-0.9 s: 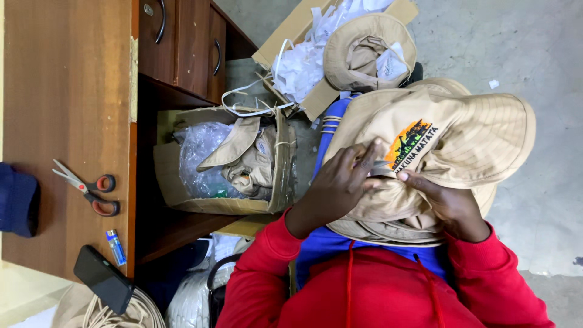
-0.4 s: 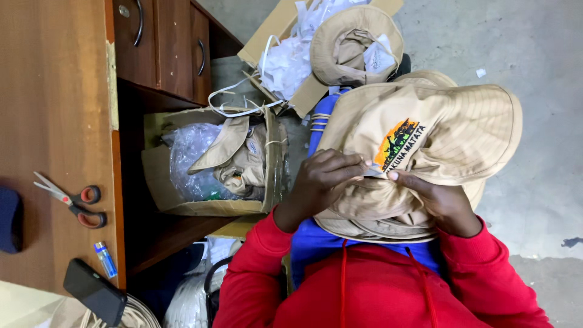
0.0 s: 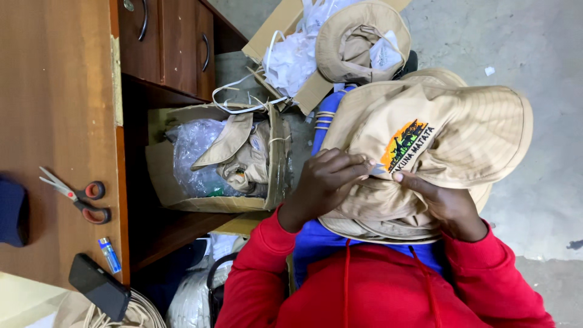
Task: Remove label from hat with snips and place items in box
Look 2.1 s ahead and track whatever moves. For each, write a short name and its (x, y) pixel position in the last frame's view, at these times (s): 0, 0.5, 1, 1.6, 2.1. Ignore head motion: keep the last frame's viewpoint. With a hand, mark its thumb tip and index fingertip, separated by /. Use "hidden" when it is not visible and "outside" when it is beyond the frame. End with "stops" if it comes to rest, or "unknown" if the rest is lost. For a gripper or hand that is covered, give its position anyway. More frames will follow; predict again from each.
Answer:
left hand: (364, 173)/(373, 168) (366, 173)/(377, 169) (374, 175)/(380, 170) stops

